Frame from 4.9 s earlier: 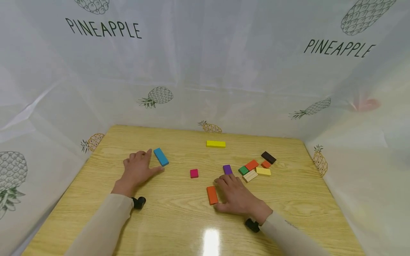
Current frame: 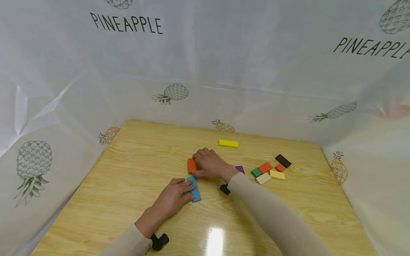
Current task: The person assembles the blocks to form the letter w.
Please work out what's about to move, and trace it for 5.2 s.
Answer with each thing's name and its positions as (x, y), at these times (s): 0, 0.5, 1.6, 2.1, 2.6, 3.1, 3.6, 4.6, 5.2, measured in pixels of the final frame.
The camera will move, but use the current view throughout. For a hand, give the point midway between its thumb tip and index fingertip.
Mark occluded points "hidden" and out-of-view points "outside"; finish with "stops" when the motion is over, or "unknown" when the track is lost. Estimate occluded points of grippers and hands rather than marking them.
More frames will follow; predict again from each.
right hand: (192, 167) (191, 167) (189, 168) (189, 168) (189, 168) (201, 166) (216, 170) (231, 171) (215, 172)

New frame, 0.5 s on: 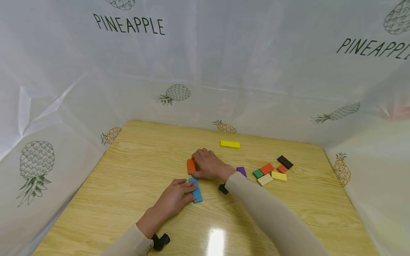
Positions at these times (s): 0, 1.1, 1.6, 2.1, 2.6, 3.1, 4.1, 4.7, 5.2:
right hand: (192, 168) (190, 169) (191, 169) (190, 169) (202, 167) (218, 171) (233, 172) (216, 173) (210, 174)

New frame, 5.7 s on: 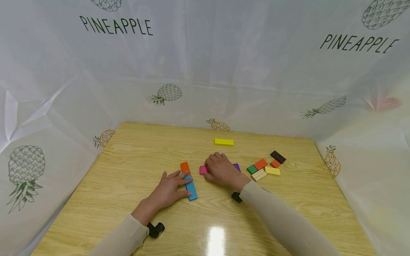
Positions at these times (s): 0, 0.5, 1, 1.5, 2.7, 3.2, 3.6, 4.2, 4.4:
pink square block: (203, 170) (207, 172) (208, 184) (202, 200) stops
right hand: (206, 172) (211, 174) (211, 188) (205, 204) (205, 206) (228, 180) (236, 173) stops

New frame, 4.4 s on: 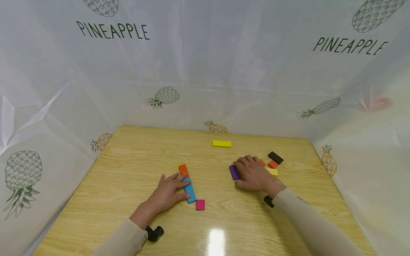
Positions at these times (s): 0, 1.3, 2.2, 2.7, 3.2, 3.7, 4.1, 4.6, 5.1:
purple rectangular block: (234, 172) (230, 174) (217, 186) (213, 189) (210, 193) stops
right hand: (236, 174) (234, 177) (221, 190) (216, 193) (213, 197) (212, 197) (213, 198) (213, 198) (216, 193)

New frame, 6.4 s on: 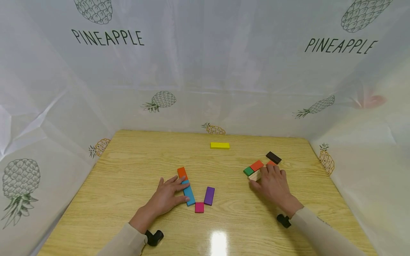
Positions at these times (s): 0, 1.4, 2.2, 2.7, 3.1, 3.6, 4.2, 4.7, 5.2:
natural wood rectangular block: (255, 176) (246, 176) (222, 171) (215, 173) (213, 173) (213, 175) (213, 178) stops
right hand: (260, 181) (252, 183) (226, 176) (219, 177) (218, 177) (217, 176) (216, 179) stops

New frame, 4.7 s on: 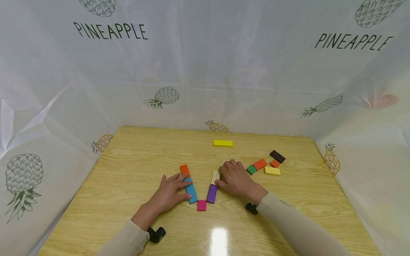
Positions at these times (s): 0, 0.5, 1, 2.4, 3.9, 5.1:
right hand: (219, 179) (218, 179) (218, 179) (232, 175) (251, 178) (255, 174)

